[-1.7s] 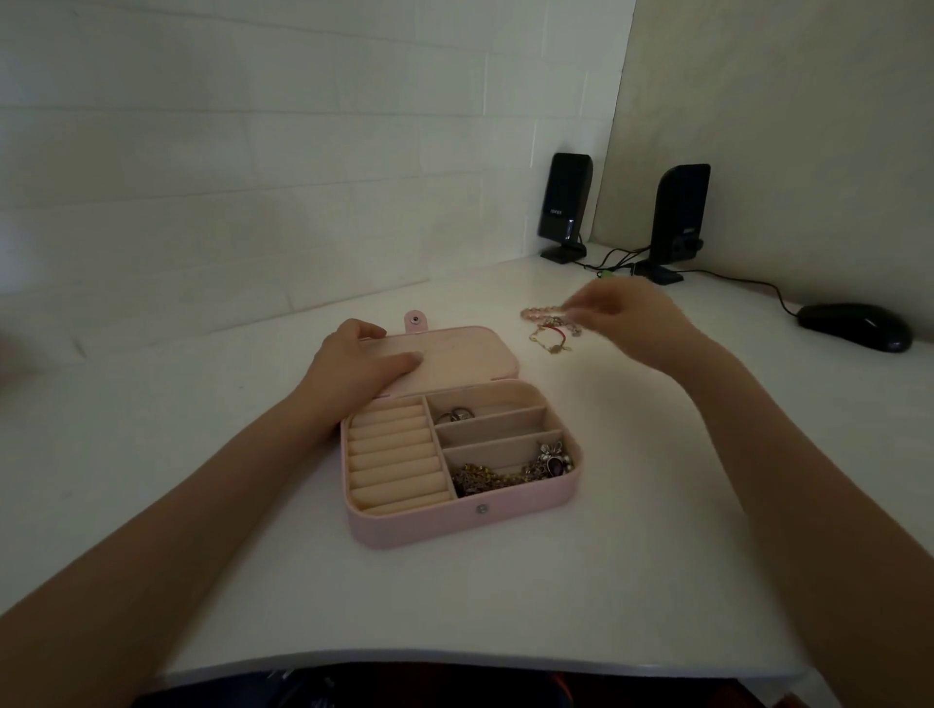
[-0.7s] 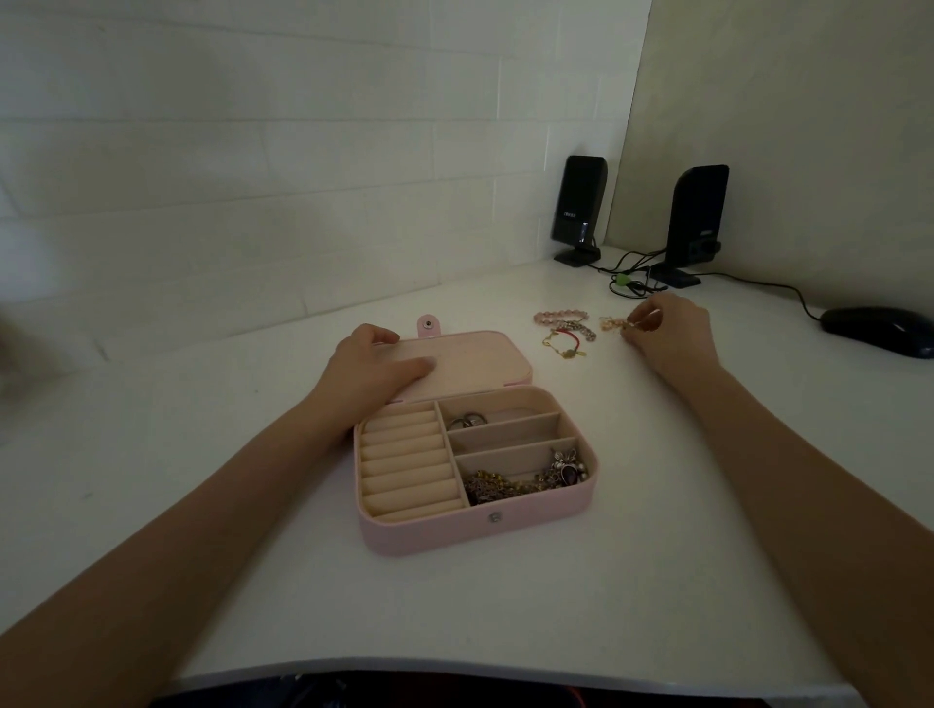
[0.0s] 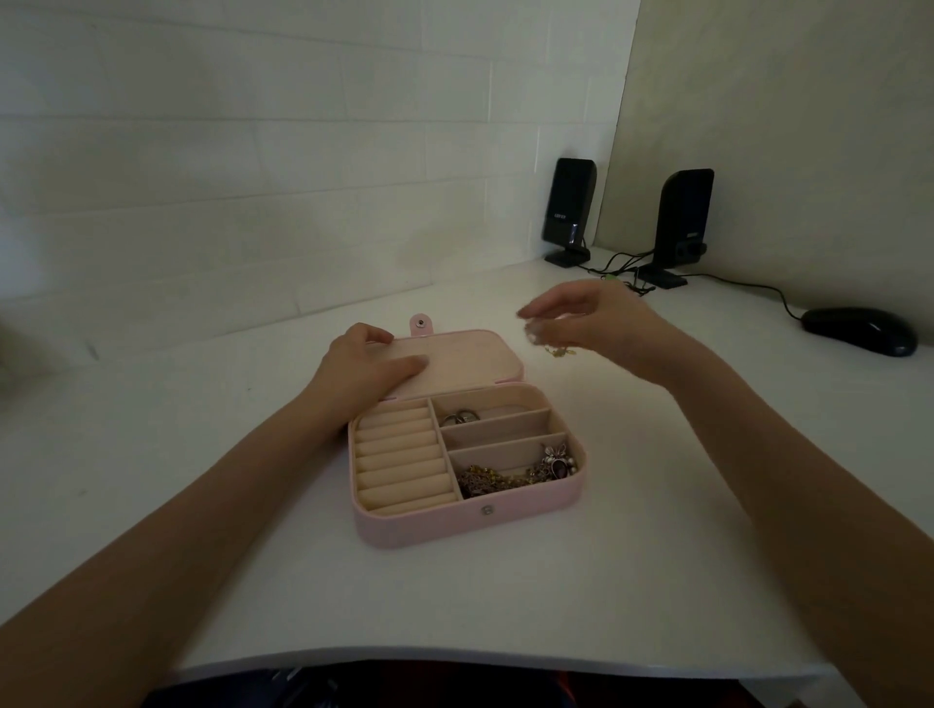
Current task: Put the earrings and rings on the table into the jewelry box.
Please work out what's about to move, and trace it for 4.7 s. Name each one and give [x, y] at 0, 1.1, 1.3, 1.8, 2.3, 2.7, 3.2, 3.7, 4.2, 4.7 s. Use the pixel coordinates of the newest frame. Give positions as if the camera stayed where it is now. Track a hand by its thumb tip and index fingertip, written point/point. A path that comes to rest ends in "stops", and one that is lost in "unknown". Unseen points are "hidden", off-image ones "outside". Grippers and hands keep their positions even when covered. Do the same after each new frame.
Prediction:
pink jewelry box: [461, 439] [461, 439] [461, 441] [475, 455] stops
thin ring: [530, 334] [507, 421] stops
red cord bracelet: [555, 340] [555, 340] [555, 340] [555, 340] [553, 335] [480, 333] [532, 411] [518, 454] stops
left hand: [422, 349]/[392, 330] [421, 348]/[393, 331] [421, 349]/[392, 331] [432, 360]/[405, 338] [431, 361]/[404, 336] [501, 385]/[494, 331] [507, 428]/[504, 415] [515, 442]/[504, 445] [479, 400]/[491, 401] [480, 398]/[494, 400]
right hand: [529, 336]/[521, 322] [600, 338]/[600, 338] [594, 328]/[590, 329] [571, 349]/[569, 342] [546, 315]/[549, 322] [494, 290]/[482, 290] [569, 398]/[547, 389] [559, 407]/[528, 396] [608, 325]/[600, 300] [580, 336]/[573, 329]

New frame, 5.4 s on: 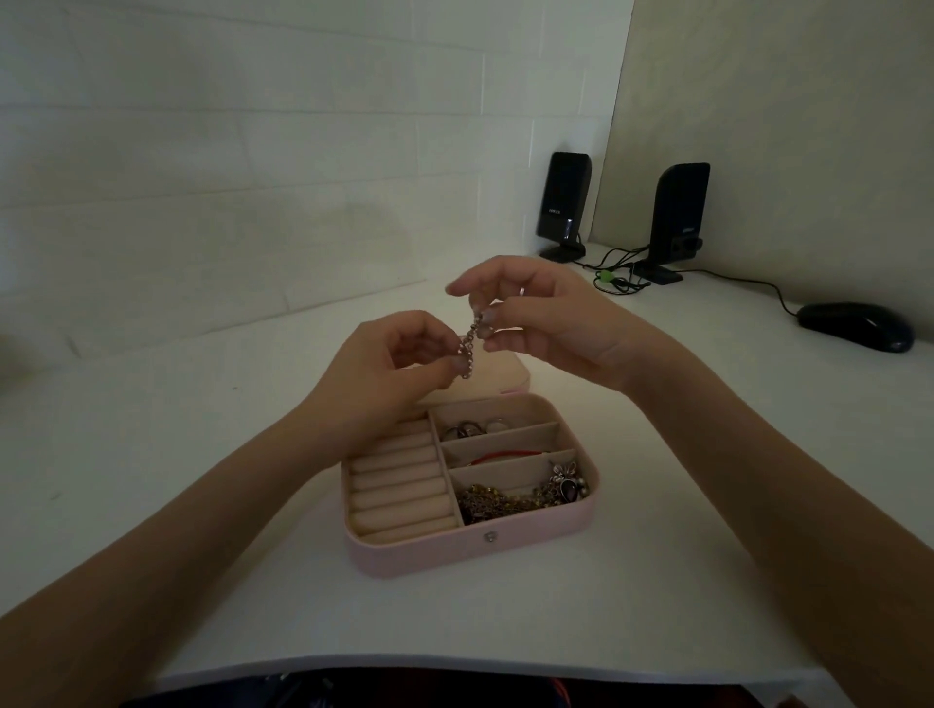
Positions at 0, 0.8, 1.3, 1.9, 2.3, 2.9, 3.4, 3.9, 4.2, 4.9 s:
silver chain bracelet: [470, 343] [512, 450] [465, 462] stops
pink bead bracelet: [542, 313] [542, 313] [535, 314] [506, 341] [497, 368] [515, 449] stops
pearl flower drop earring: hidden hidden hidden hidden hidden [605, 323] [605, 323] [594, 320] [588, 319] [597, 358]
left hand: [462, 364]/[461, 356] [488, 453]/[493, 449] [498, 425]/[494, 436] [476, 367]/[467, 316] [489, 388]/[483, 367] [499, 446]/[491, 439] [491, 458]/[495, 449] stops
right hand: [483, 326]/[452, 298] [542, 411]/[540, 421] [553, 318]/[539, 307] [500, 307]/[494, 310] [520, 356]/[514, 354] [540, 431]/[522, 428] [619, 312]/[610, 301] [586, 317]/[586, 298] [591, 316]/[586, 311] [606, 313]/[594, 313]

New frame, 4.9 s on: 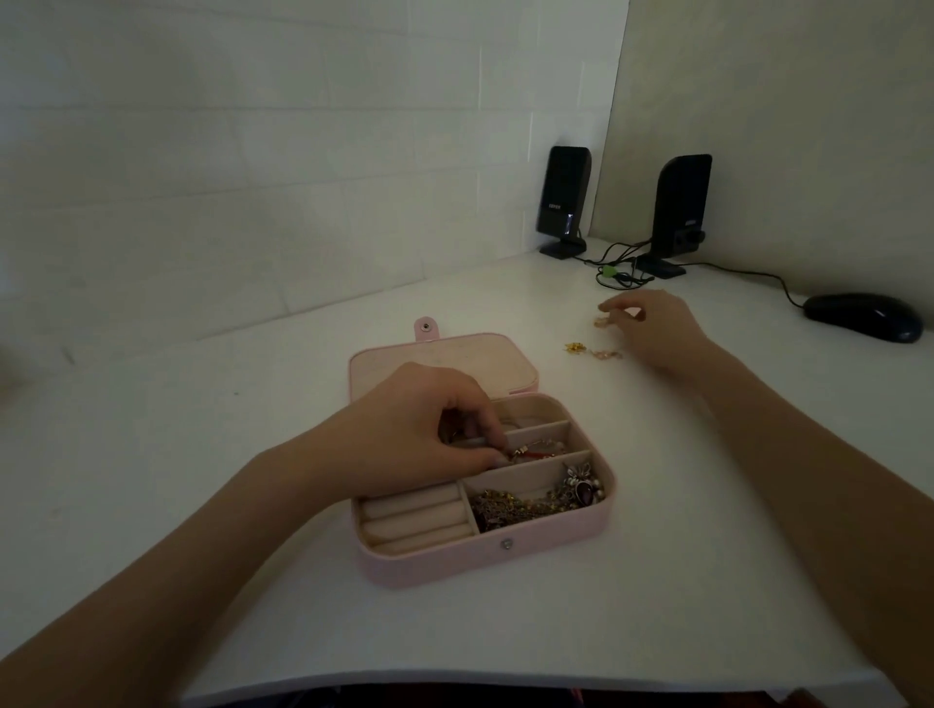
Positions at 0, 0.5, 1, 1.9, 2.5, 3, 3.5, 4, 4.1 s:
pearl flower drop earring: [603, 320] [575, 307] [478, 337] [478, 336] [467, 338] [416, 374] [385, 441] [395, 392] [392, 393]
left hand: [505, 461]/[504, 451] [500, 417]/[508, 411] [480, 343]/[470, 330] [468, 338]/[461, 327] [446, 330]/[445, 332] [394, 371]/[402, 355] [379, 418]/[379, 400] [371, 391]/[374, 374] [368, 391]/[366, 371]
right hand: [612, 308]/[599, 309] [566, 300]/[574, 306] [478, 350]/[474, 341] [477, 337]/[466, 333] [473, 340]/[462, 312] [426, 375]/[417, 360] [394, 459]/[389, 448] [384, 408]/[401, 373] [389, 401]/[399, 390]

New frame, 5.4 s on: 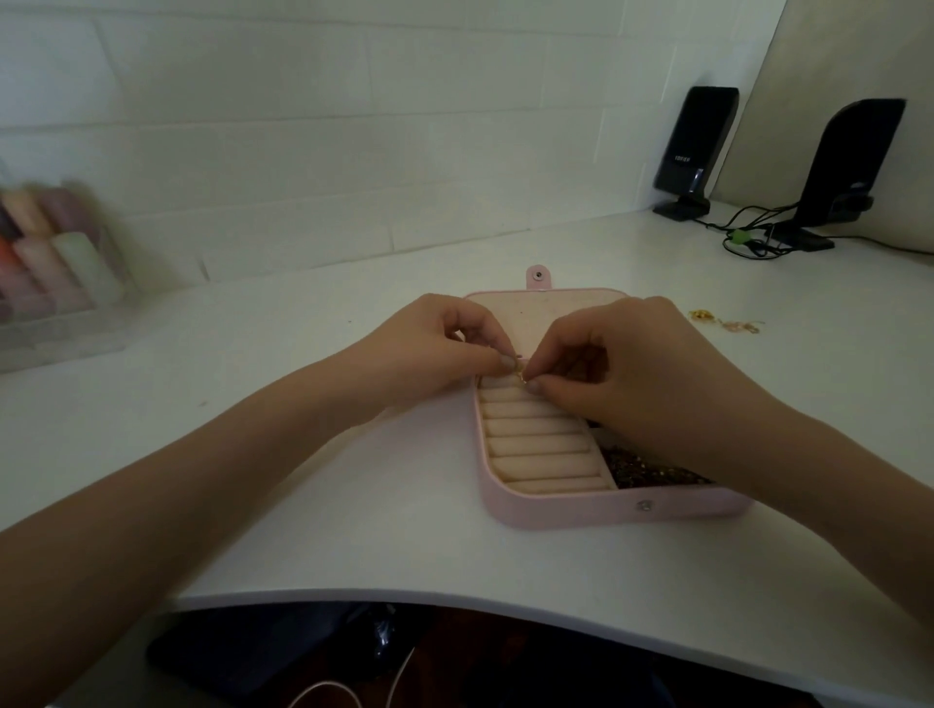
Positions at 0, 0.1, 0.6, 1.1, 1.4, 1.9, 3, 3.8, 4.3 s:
pearl flower drop earring: [520, 371] [521, 374] [512, 383] [518, 390] stops
pearl flower drop earring: [738, 326] [738, 326] [738, 326] [738, 326] [735, 326] [715, 285] [598, 291] [569, 280] [577, 282]
left hand: [510, 364]/[513, 363] [506, 368]/[511, 341] [492, 368]/[507, 337] [494, 365]/[505, 340] [487, 356]/[500, 335] [486, 335]/[497, 319] [550, 294]/[566, 279] [537, 279]/[545, 272] [542, 286]/[553, 280]
right hand: [524, 379]/[517, 383] [523, 384]/[518, 388] [498, 414]/[498, 419] [739, 263]/[721, 263] [714, 324]/[717, 315] [697, 266]/[685, 273] [583, 321]/[575, 285] [576, 302]/[570, 281] [574, 297]/[580, 278]

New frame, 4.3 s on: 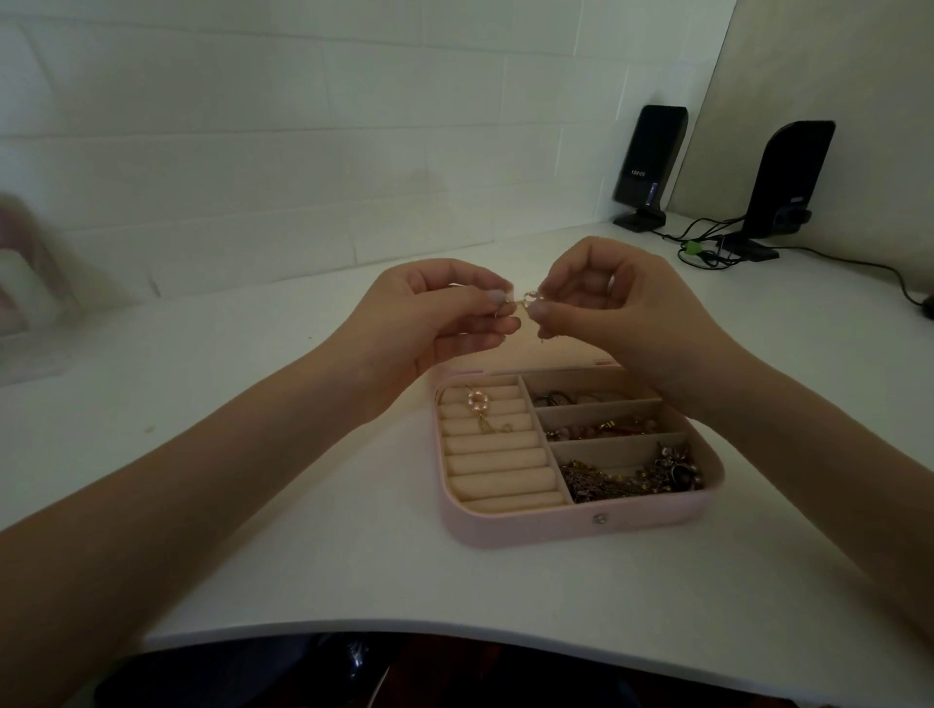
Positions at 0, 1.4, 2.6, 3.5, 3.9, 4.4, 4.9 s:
pearl flower drop earring: [528, 301] [514, 373] [511, 391] [513, 404] stops
small gold earring: [658, 325] [658, 325] [658, 325] [658, 325] [658, 325] [654, 318] [542, 286]
left hand: [500, 301]/[510, 295] [491, 369]/[498, 362] [476, 380]/[491, 384] [473, 382]/[493, 388] [449, 349]/[480, 373] [447, 343]/[475, 369] [538, 343]/[522, 301]
right hand: [531, 312]/[536, 293] [531, 374]/[510, 367] [517, 389]/[501, 376] [520, 386]/[499, 380] [633, 276]/[626, 282] [657, 318]/[652, 314] [541, 296]/[538, 288]

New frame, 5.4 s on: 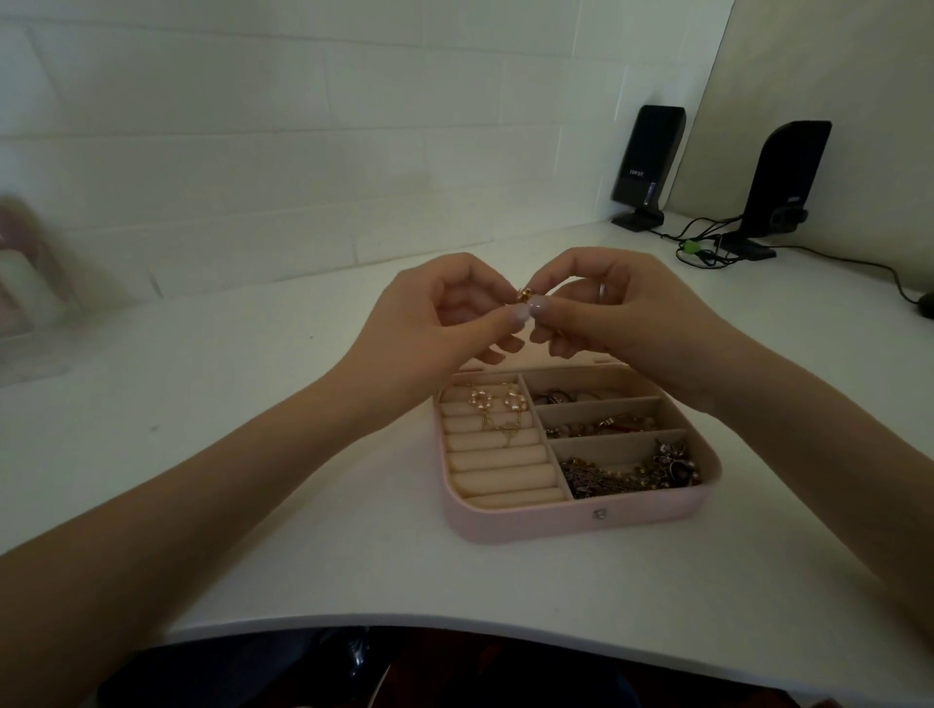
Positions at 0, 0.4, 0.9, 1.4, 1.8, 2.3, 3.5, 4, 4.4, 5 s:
small gold earring: [524, 296] [519, 310] [526, 303] [521, 300] [515, 312] [507, 298] [478, 428] [480, 429] [477, 428] hidden
left hand: [525, 313]/[514, 306] [506, 303]/[506, 303] [510, 309]/[512, 302] [506, 279]/[501, 284] [502, 278]/[503, 279] [497, 287]/[495, 276] [477, 429]/[476, 418] [482, 437]/[478, 420] [469, 435]/[475, 422] [461, 439]/[473, 419]
right hand: [528, 306]/[523, 300] [528, 305]/[523, 299] [534, 299]/[524, 293] [533, 297]/[520, 291] [516, 295]/[506, 308] [518, 309]/[509, 291] [488, 436]/[484, 432] [485, 435]/[479, 431] [487, 438]/[481, 436] [485, 466]/[467, 455]

